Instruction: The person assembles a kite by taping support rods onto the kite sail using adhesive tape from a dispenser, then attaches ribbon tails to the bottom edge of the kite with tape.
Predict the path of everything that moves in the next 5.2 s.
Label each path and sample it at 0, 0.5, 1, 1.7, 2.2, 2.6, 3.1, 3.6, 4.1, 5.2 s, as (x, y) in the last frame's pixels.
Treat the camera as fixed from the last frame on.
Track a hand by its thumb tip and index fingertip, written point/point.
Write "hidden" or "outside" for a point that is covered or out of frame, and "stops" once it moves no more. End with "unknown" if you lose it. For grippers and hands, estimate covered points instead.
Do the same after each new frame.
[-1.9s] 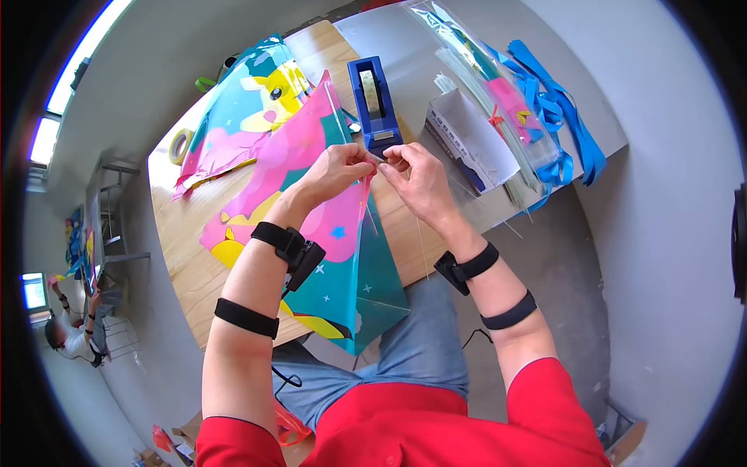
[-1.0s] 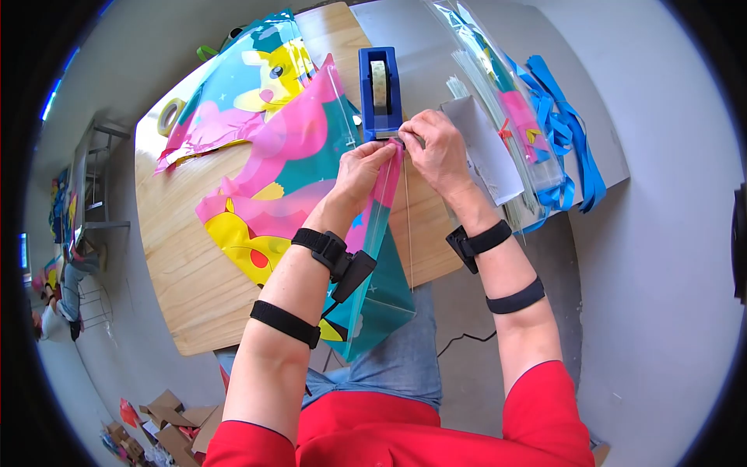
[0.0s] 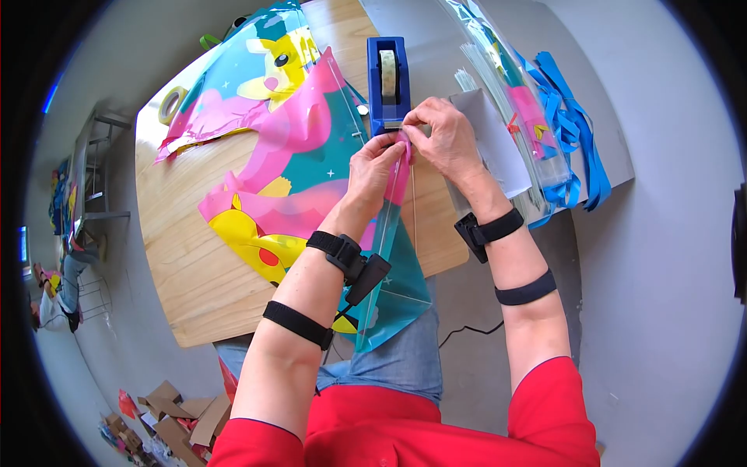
left hand: (402, 142)/(402, 138) (406, 154)/(408, 137) (405, 151)/(409, 151) (396, 146)/(400, 154) (399, 149)/(406, 150) (404, 145)/(408, 144) (401, 133)/(405, 136) (403, 132)/(406, 135) (402, 134)/(405, 137) (399, 144)/(400, 152)
right hand: (410, 125)/(411, 126) (416, 140)/(419, 138) (417, 140)/(420, 138) (408, 162)/(409, 155) (412, 148)/(416, 145) (414, 137)/(418, 135) (409, 121)/(414, 121) (409, 117)/(410, 119) stops

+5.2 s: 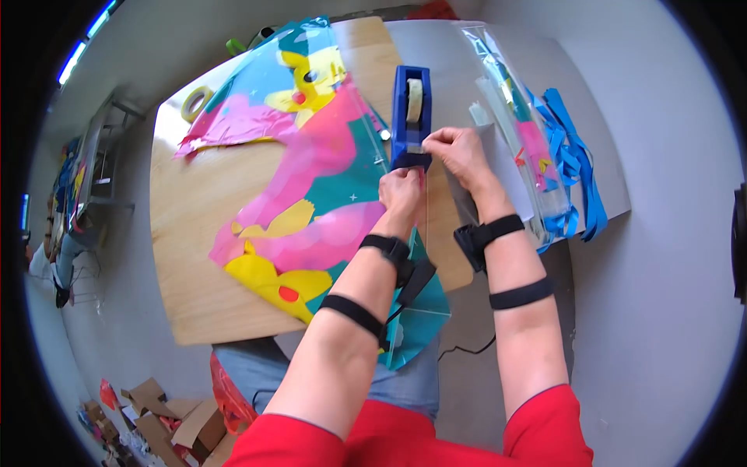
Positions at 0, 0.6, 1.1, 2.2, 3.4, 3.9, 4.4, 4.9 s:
teal and pink Pikachu kite: (321, 219) (312, 223) (281, 294) (281, 251) (264, 265) (267, 265) (256, 186) (268, 202)
left hand: (415, 168)/(415, 175) (386, 180)/(392, 172) (217, 322)/(166, 254) (172, 383)/(170, 385) (201, 375)/(206, 368) (198, 377)/(200, 368) (175, 329)/(179, 319) (209, 331)/(219, 350)
right hand: (425, 144)/(426, 143) (446, 192)/(448, 186) (478, 258)/(484, 254) (399, 304)/(415, 307) (310, 308)/(314, 291) (342, 212)/(361, 212) (346, 122)/(367, 113) (440, 145)/(442, 151)

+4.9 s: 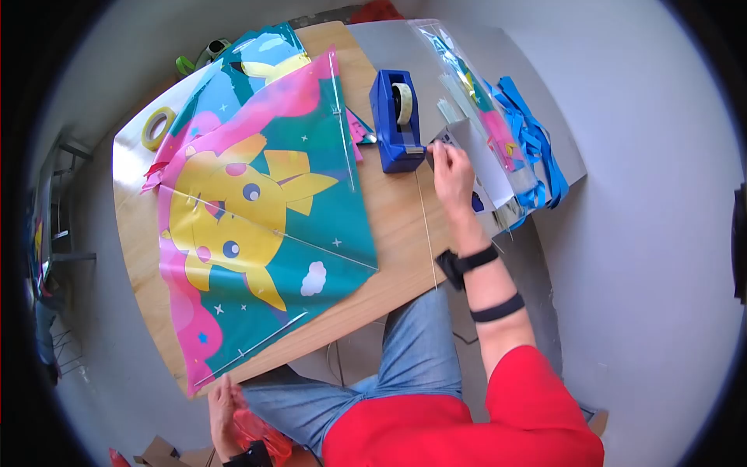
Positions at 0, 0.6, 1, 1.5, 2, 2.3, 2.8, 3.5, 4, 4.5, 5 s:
piece of clear tape: hidden hidden (411, 161) (414, 161) (414, 181) (350, 253) (261, 359) (253, 355) (252, 355) (251, 358) (250, 364)
left hand: (222, 377)/(237, 393) (398, 194)/(392, 162) (403, 161)/(402, 145) (404, 162)/(404, 144) (399, 163)/(394, 132) (215, 276)/(206, 263) (259, 397)/(256, 391) (238, 382)/(229, 361) (237, 382)/(232, 359) (242, 378)/(241, 359) (241, 379)/(241, 361)
right hand: (433, 146)/(433, 151) (415, 137)/(413, 142) (414, 164)/(414, 163) (417, 162)/(411, 165) (416, 185)/(410, 186) (356, 306)/(353, 305) (263, 366)/(263, 365) (251, 360)/(252, 362) (249, 358)/(252, 360) (249, 359)/(250, 362) (258, 377)/(249, 370)

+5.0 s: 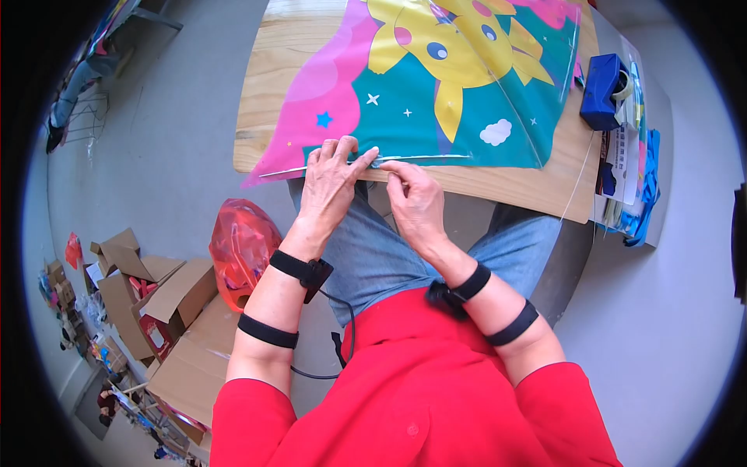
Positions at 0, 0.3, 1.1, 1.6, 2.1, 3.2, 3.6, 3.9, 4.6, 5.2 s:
piece of clear tape: hidden hidden hidden hidden hidden (601, 120) (575, 139) (542, 164) (362, 159) (352, 157)
left hand: (351, 171)/(374, 150) (349, 170)/(376, 149) (335, 174)/(358, 123) (504, 156)/(523, 144) (606, 127)/(614, 105) (608, 118)/(611, 108) (600, 112)/(609, 87) (489, 175)/(495, 160) (340, 206)/(343, 182) (336, 203)/(342, 176)
right hand: (390, 177)/(386, 163) (397, 188)/(387, 167) (402, 172)/(381, 149) (605, 145)/(594, 140) (625, 114)/(617, 118) (602, 120)/(597, 120) (589, 131)/(583, 133) (545, 164)/(548, 165) (362, 157)/(361, 151) (357, 157)/(356, 151)

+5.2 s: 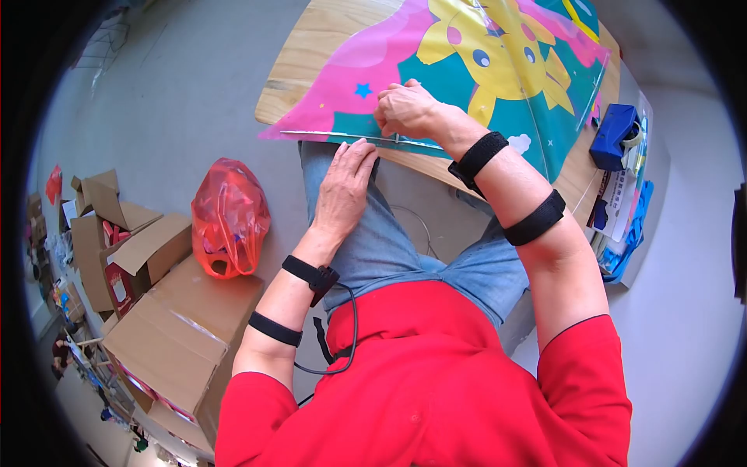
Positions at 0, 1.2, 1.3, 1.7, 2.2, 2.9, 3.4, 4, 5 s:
teal and pink Pikachu kite: (510, 70) (510, 70) (510, 70) (510, 70) (510, 65) (509, 64) (506, 64) (493, 85) (454, 114)
left hand: (361, 175)/(375, 150) (364, 176)/(388, 153) (362, 176)/(391, 148) (369, 174)/(392, 148) (373, 159)/(394, 131) (318, 151)/(318, 96) (414, 192)/(444, 145) (376, 163)/(402, 138) (399, 143)/(429, 129)
right hand: (390, 136)/(389, 131) (385, 124)/(380, 123) (383, 125)/(379, 120) (382, 129)/(401, 100) (427, 179)/(438, 137) (464, 188)/(477, 156) (557, 166)/(568, 172) (533, 202)/(527, 203) (525, 180)/(543, 155)

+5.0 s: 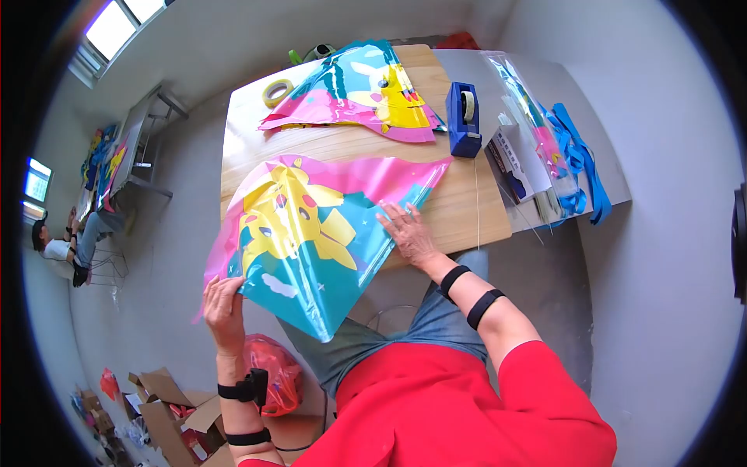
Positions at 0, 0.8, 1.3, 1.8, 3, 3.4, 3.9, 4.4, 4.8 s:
teal and pink Pikachu kite: (298, 243) (299, 212) (317, 191) (324, 201) (314, 175) (316, 176) (316, 176) (319, 176) (307, 181)
left hand: (241, 289)/(240, 278) (173, 167)/(173, 169) (247, 155)/(247, 155) (260, 162)/(258, 145) (332, 231)/(326, 199) (327, 239)/(310, 205) (348, 250)/(344, 211) (359, 253)/(361, 226) (356, 253)/(356, 227)
right hand: (395, 234)/(382, 211) (444, 106)/(449, 108) (417, 139)/(422, 134) (410, 141)/(413, 137) (347, 223)/(342, 188) (360, 219)/(362, 180) (440, 200)/(442, 177) (475, 171)/(483, 161) (470, 191)/(470, 184)

